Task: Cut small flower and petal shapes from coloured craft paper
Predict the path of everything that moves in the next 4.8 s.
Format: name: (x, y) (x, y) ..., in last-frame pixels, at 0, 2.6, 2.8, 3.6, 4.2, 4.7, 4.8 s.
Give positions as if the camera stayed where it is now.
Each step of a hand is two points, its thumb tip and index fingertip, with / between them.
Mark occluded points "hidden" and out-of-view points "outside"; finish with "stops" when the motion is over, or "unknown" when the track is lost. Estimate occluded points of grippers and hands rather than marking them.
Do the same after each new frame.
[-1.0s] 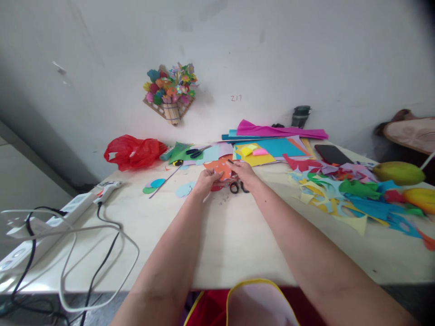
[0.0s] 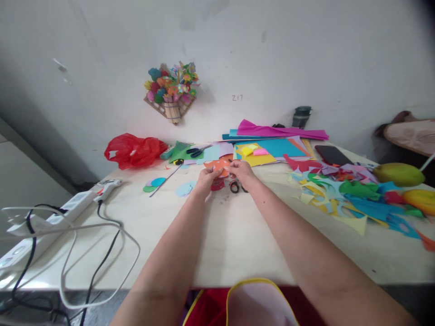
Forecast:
small orange paper cutout: (222, 168) (206, 167) stops
black-handled scissors: (237, 185) hidden (235, 172) (228, 178) stops
left hand: (225, 169)/(221, 171) (211, 163)/(208, 168) stops

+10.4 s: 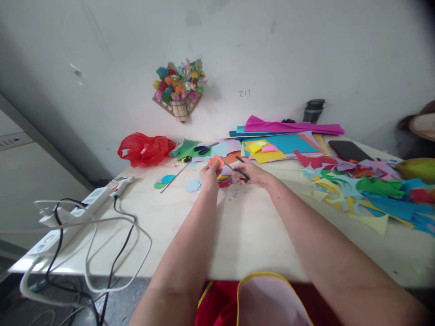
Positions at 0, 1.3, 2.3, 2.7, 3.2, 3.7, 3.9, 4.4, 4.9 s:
small orange paper cutout: (215, 163) (224, 163) stops
black-handled scissors: (237, 171) (239, 159) (240, 161) (239, 169) (239, 170) (237, 171) stops
left hand: (220, 159)/(216, 164) (230, 160)/(226, 164) (230, 164)/(223, 167) (227, 164)/(221, 165) (229, 166)/(223, 167) (229, 165)/(224, 167) stops
right hand: (227, 177)/(232, 175) (228, 160)/(236, 157) (231, 167)/(237, 165) (235, 172)/(239, 175) (235, 176)/(240, 178) (234, 176)/(239, 177) (233, 174)/(239, 177) (228, 171)/(237, 176) (226, 170)/(235, 176)

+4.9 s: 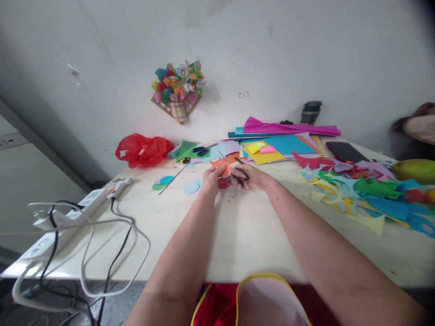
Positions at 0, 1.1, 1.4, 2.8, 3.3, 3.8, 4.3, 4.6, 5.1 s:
small orange paper cutout: (222, 168) (221, 168) (222, 168) (220, 168) (224, 170) (231, 178) (224, 168) stops
black-handled scissors: (235, 174) (234, 174) (234, 175) (233, 174) (240, 162) (237, 163) (238, 161) (238, 161) (242, 170)
left hand: (228, 163)/(223, 167) (227, 164)/(222, 168) (227, 164)/(221, 167) (226, 164)/(221, 168) (230, 170)/(224, 173) (238, 178)/(233, 178) (232, 172)/(227, 172) (231, 171)/(226, 171) (229, 170)/(224, 169)
right hand: (225, 171)/(234, 177) (223, 173)/(233, 176) (224, 174)/(232, 177) (222, 174)/(229, 177) (231, 167)/(237, 165) (233, 173)/(233, 164) (232, 168)/(235, 161) (232, 168)/(234, 161) (234, 173)/(241, 175)

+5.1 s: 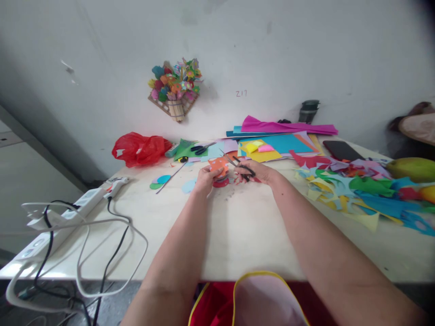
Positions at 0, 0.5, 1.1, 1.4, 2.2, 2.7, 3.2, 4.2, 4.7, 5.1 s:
right hand: (231, 172)/(238, 174) (232, 178)/(238, 179) (230, 178)/(237, 179) (230, 179)/(237, 179) (230, 179)/(236, 179) (230, 178)/(236, 179) (230, 178)/(236, 179) (233, 181)/(235, 179) (231, 180)/(234, 178) (231, 177)/(234, 177)

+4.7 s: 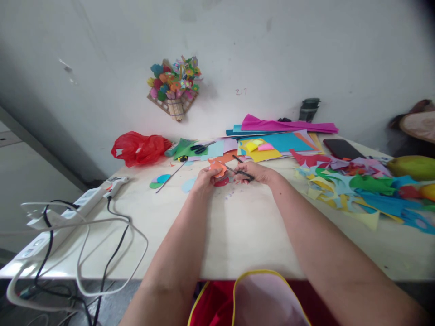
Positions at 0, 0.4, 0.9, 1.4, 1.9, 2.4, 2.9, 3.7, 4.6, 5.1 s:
black-handled scissors: (237, 172) (236, 171) (240, 160) (236, 159) (237, 162) (236, 168) (236, 169) (234, 169) (231, 171) (229, 172)
right hand: (231, 178)/(234, 177) (230, 176)/(234, 175) (230, 165)/(237, 160) (224, 162)/(232, 158) (229, 169)/(232, 161) (231, 173)/(236, 175) (231, 176)/(236, 176) (229, 174)/(234, 176) (222, 169)/(230, 175) (219, 172)/(229, 174)

